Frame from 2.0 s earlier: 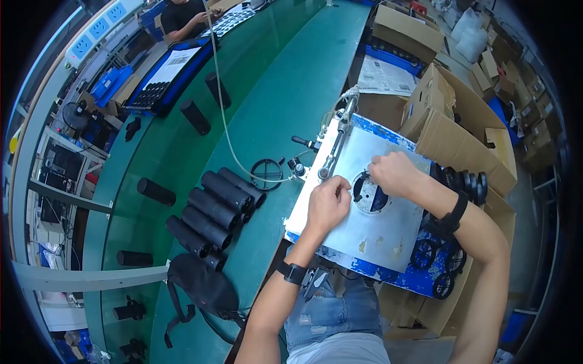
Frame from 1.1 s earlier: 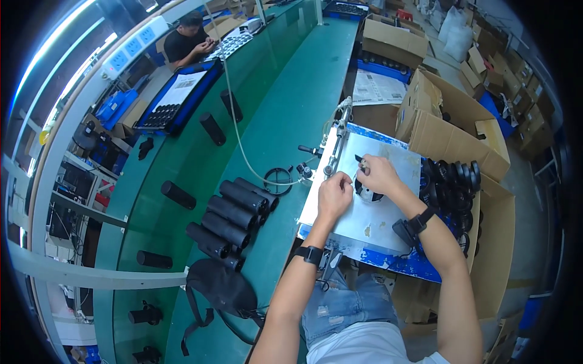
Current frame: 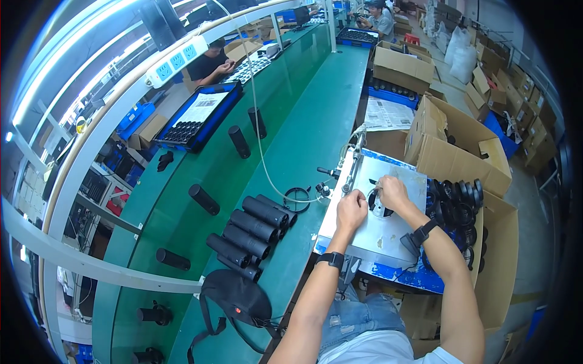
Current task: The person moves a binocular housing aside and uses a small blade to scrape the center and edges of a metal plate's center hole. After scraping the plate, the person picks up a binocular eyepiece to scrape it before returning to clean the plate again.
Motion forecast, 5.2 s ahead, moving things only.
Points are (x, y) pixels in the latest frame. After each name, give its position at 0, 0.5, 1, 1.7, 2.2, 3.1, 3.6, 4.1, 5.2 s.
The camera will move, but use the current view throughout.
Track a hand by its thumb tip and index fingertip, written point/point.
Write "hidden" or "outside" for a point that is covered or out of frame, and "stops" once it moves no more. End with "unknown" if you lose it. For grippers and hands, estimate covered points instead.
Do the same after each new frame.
small blade with tape-wrapped handle: (375, 183) (373, 188) (383, 188) hidden hidden (400, 188) (410, 195) (407, 197) hidden
black cylindrical binocular housing: (239, 142) (239, 142) (239, 142) (239, 142) (239, 142) (239, 142) (239, 142) (256, 130) (223, 236)
black cylindrical binocular housing: (257, 123) (257, 123) (257, 123) (257, 123) (257, 123) (257, 123) (257, 123) (257, 123) (217, 215)
left hand: (362, 200)/(362, 199) (360, 199)/(361, 199) (363, 200)/(363, 199) (369, 195)/(372, 195) (381, 193)/(378, 191) (370, 211)/(379, 202) (259, 159)/(262, 163) (263, 121)/(250, 109) (204, 221)/(195, 209)
right hand: (383, 191)/(380, 188) (381, 191)/(381, 188) (386, 187)/(381, 185) (388, 178)/(382, 173) (380, 165)/(381, 161) (395, 188)/(392, 191) (406, 193)/(401, 198) (411, 197)/(410, 202) (411, 183)/(407, 188)

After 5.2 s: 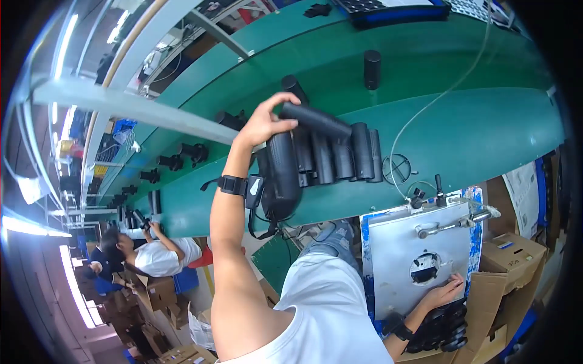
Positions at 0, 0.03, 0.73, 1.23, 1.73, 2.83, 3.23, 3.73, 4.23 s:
black cylindrical binocular housing: (302, 147) (296, 153) (320, 156) (305, 159) stops
black cylindrical binocular housing: (316, 121) (309, 133) (353, 152) (360, 153) stops
black cylindrical binocular housing: (294, 88) (294, 88) (294, 88) (294, 88) (304, 81) (330, 92) (310, 74) (336, 140) (350, 149)
black cylindrical binocular housing: (372, 69) (372, 69) (372, 69) (372, 69) (372, 69) (372, 69) (287, 73) (317, 146) (329, 162)
left hand: (298, 118)/(299, 98) (293, 132)/(296, 111) (340, 136)/(352, 128) (318, 117)/(315, 113) (322, 84)/(319, 80) (334, 78)/(324, 73) (319, 56)/(306, 54) (347, 109)/(334, 115) (345, 129)/(331, 118)

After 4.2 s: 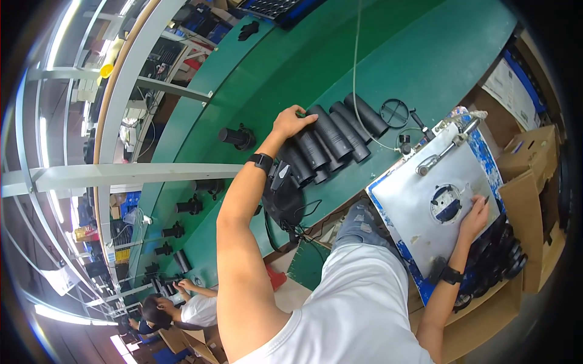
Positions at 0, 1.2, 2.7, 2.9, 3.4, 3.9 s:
small blade with tape-wrapped handle: (484, 201) (489, 200) (471, 225) (474, 224) (488, 207) (471, 204)
black cylindrical binocular housing: (329, 132) (350, 135) stops
left hand: (316, 117)/(303, 114) (450, 353)/(463, 340) (456, 182)/(455, 180) (471, 184)/(469, 181) (370, 203)/(364, 218) (405, 188)/(398, 172)
right hand: (482, 198)/(475, 199) (483, 197)/(477, 191) (469, 218)/(470, 216) (472, 216)/(475, 213) (486, 212)/(488, 203) (469, 206)/(470, 197)

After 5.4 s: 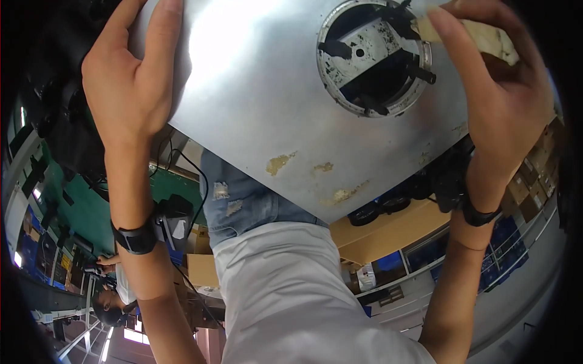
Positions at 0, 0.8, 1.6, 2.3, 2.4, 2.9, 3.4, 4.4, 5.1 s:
small blade with tape-wrapped handle: (463, 35) (457, 100) (447, 69) (454, 65) (454, 64) (455, 60) (447, 80) (451, 53) (454, 58)
left hand: (171, 7)/outside (152, 38)/(149, 27) (186, 23)/(175, 3) (189, 15)/outside (189, 14)/outside (190, 11)/outside (198, 11)/outside outside outside
right hand: (436, 17)/(451, 9) (442, 116)/(456, 93) (463, 66)/(442, 49) (452, 67)/(452, 48) (452, 68)/(453, 47) (450, 64)/(456, 45) (445, 76)/(442, 61) (438, 39)/(450, 26) (443, 46)/(456, 36)

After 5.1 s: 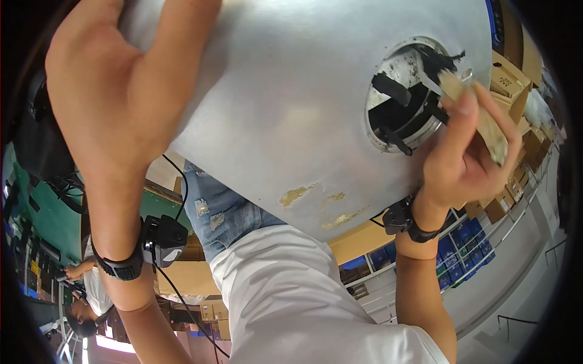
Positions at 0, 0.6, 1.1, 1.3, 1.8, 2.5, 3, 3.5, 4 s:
small blade with tape-wrapped handle: (470, 107) (466, 93) (481, 112) (474, 98) (482, 120) (476, 106) (484, 115) (479, 110) (474, 102)
right hand: (464, 96)/(476, 88) (453, 81)/(470, 77) (479, 101)/(492, 97) (459, 78)/(474, 76) (487, 107)/(497, 103) (466, 93)/(488, 86) (494, 123)/(491, 111) (472, 112)/(477, 95) (475, 118)/(465, 98)

